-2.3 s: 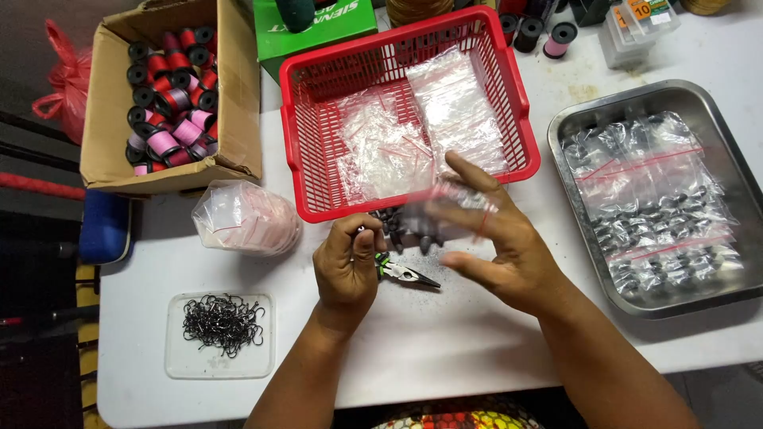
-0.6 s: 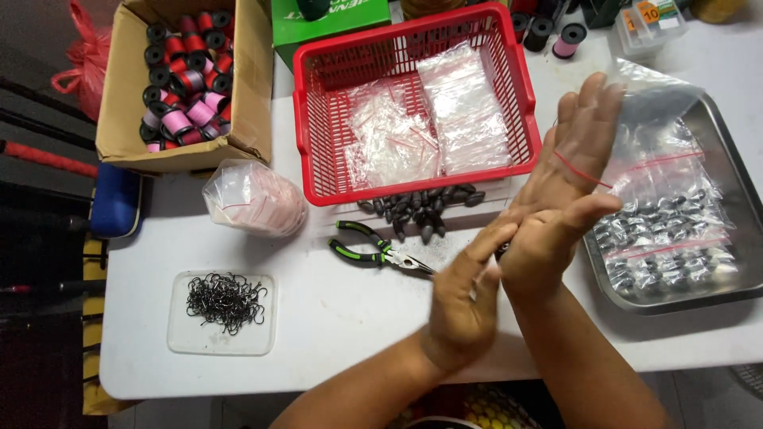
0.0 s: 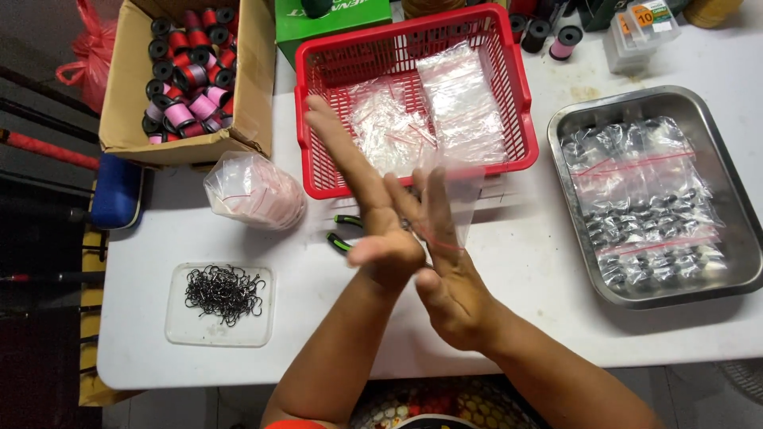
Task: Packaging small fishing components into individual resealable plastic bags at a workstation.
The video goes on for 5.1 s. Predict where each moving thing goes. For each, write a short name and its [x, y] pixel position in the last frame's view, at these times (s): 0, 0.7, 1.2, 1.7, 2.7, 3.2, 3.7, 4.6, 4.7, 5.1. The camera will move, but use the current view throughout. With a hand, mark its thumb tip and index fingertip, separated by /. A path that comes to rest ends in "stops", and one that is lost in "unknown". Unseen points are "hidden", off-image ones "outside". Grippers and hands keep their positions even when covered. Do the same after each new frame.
small clear zip bag with red seal: [451, 205] [452, 195] [460, 210] [423, 197] [435, 208] [446, 195] [445, 198] [437, 166] stops
dark oval fishing sinker: [405, 224] [446, 256] [466, 272] [511, 124] hidden hidden hidden [434, 179] stops
left hand: [353, 269]/[312, 115] [429, 190]/[419, 131] [459, 212]/[463, 189] [408, 161]/[462, 164] [416, 178]/[461, 199] [469, 214]/[465, 208] [468, 215]/[447, 224] [416, 170]/[423, 169] [422, 173]/[427, 166] [418, 170]/[423, 161]
right hand: [422, 272]/[441, 174] [455, 268]/[421, 179] [469, 283]/[424, 230] [508, 137]/[501, 118] [447, 208]/[439, 201] [457, 194]/[457, 190] [455, 197]/[452, 193] [448, 173]/[443, 167] stops

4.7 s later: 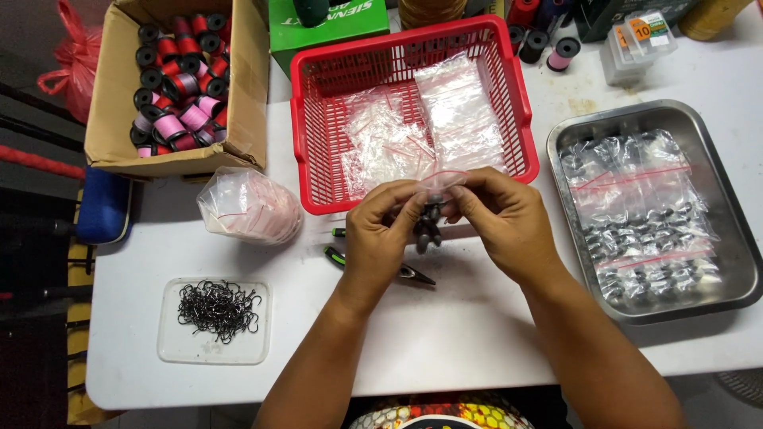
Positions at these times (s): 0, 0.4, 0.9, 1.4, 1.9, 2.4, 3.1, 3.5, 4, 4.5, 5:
right hand: [450, 192]/[443, 187] [448, 189]/[444, 183] [454, 186]/[447, 180] [449, 191]/[442, 185] [448, 194]/[443, 189] [456, 184]/[449, 188] [457, 181]/[448, 183] [442, 195]/[439, 186] [453, 191]/[444, 191] [451, 187]/[442, 187] [436, 203]/[436, 185]

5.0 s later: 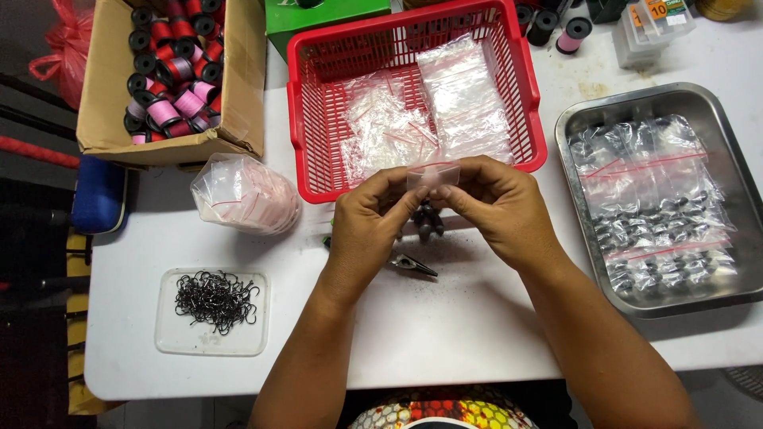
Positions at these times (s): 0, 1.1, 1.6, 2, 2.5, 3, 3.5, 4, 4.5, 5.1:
small clear zip bag with red seal: [433, 179] [433, 181] [436, 189] [434, 191] [435, 191] [436, 192] [439, 192] [439, 192] [446, 197] [440, 195]
left hand: [427, 189]/[427, 170] [427, 188]/[427, 169] [430, 188]/[440, 180] [429, 190]/[438, 182] [431, 191]/[436, 180] [425, 185]/[428, 177] [428, 190]/[433, 182] [429, 189]/[431, 182] [438, 195]/[440, 192] [425, 189]/[430, 189]
right hand: [437, 191]/[437, 172] [439, 185]/[434, 165] [442, 188]/[438, 179] [432, 190]/[432, 182] [437, 189]/[435, 185] [444, 182]/[442, 176] [448, 182]/[445, 171] [449, 182]/[447, 176] [433, 199]/[433, 192] [436, 194]/[436, 189]

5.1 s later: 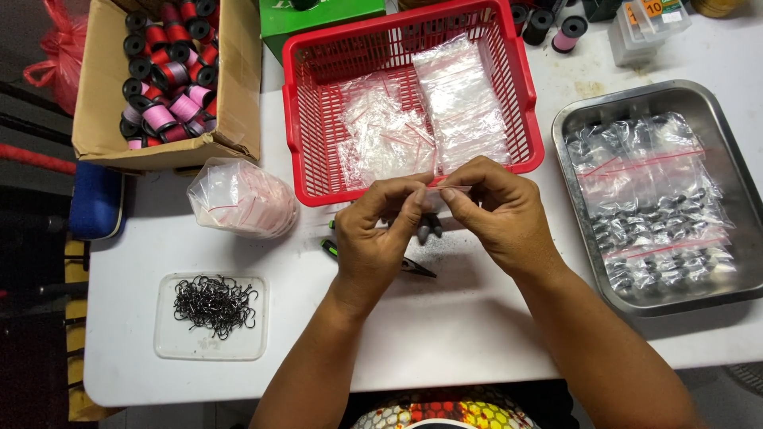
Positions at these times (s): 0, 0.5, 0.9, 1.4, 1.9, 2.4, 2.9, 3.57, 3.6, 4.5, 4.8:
left hand: [422, 190]/[427, 191] [434, 196]/[431, 196] [427, 195]/[425, 193] [426, 195]/[424, 191] [452, 214]/[451, 189] [443, 214]/[448, 193] [451, 216]/[449, 199] [440, 204]/[442, 189] [440, 205]/[442, 190] [420, 189]/[418, 177] [432, 194]/[430, 180]
right hand: [433, 196]/[433, 191] [429, 199]/[426, 192] [432, 194]/[427, 182] [450, 186]/[440, 175] [453, 192]/[442, 180] [459, 191]/[461, 146] [448, 187]/[445, 183] [457, 187]/[453, 184] [457, 189]/[452, 187] [424, 208]/[431, 177] [434, 204]/[429, 183]

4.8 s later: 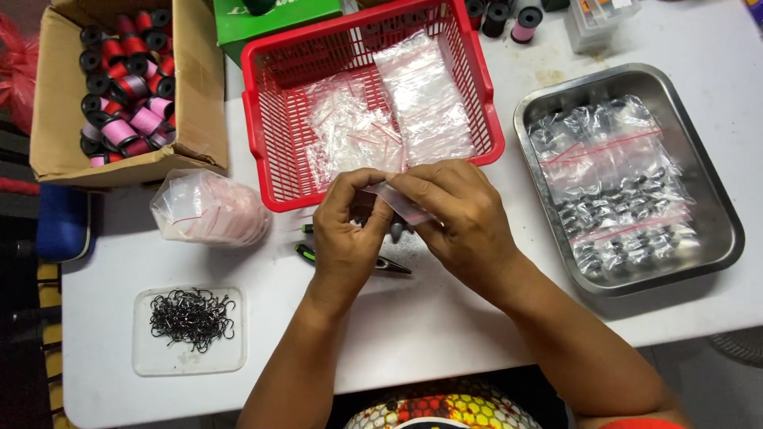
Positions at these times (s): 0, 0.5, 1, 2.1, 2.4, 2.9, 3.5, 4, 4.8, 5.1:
small clear zip bag with red seal: [403, 204] [417, 193] [455, 217] [561, 133] [561, 131] [530, 212] [556, 223] [556, 138] [546, 142] [547, 138]
dark oval fishing sinker: hidden hidden hidden [553, 138] [551, 139] [545, 181] [537, 233] [548, 149] hidden hidden
left hand: [395, 190]/[392, 177] [408, 203]/[403, 188] [445, 228]/[443, 207] [505, 289]/[505, 274] [503, 285]/[505, 270] [538, 232]/[536, 213] [542, 262]/[539, 242] [552, 287]/[557, 281] stops
right hand: [396, 200]/[389, 179] [414, 198]/[396, 187] [458, 222]/[438, 208] [579, 130]/[556, 130] [574, 128]/[557, 129] [549, 209]/[530, 227] [576, 222]/[545, 224] [579, 132]/[561, 142] [547, 170]/[540, 143] [544, 164]/[539, 141]

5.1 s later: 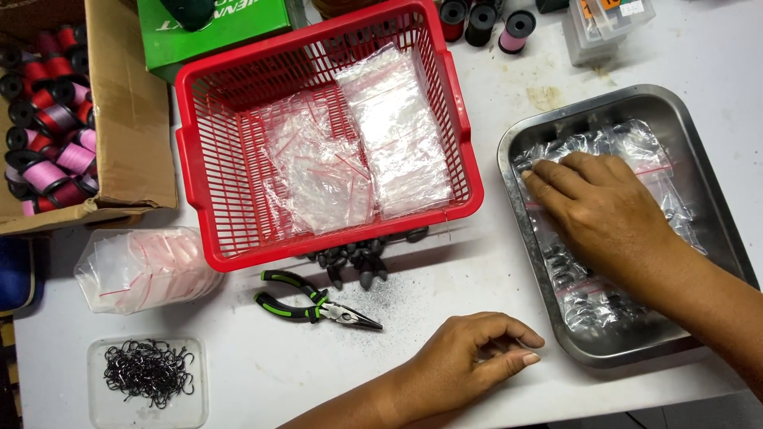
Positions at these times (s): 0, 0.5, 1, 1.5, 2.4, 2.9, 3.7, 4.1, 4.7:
small clear zip bag with red seal: [536, 173] [546, 185] stops
left hand: [535, 359]/[539, 348] [534, 358]/[539, 346] [532, 359]/[539, 347] [533, 358]/[538, 343] [533, 362]/[542, 344] [533, 365]/[541, 346] [533, 371]/[540, 347] [415, 375]/[431, 367] [301, 283]/[298, 278]
right hand: [532, 203]/[527, 177] [555, 238]/[531, 169] [580, 198]/[558, 161] [562, 218]/[529, 171] [705, 194]/[680, 164] [652, 228]/[632, 188] [569, 277]/[543, 235] [413, 296]/[392, 280] [418, 232]/[427, 234]

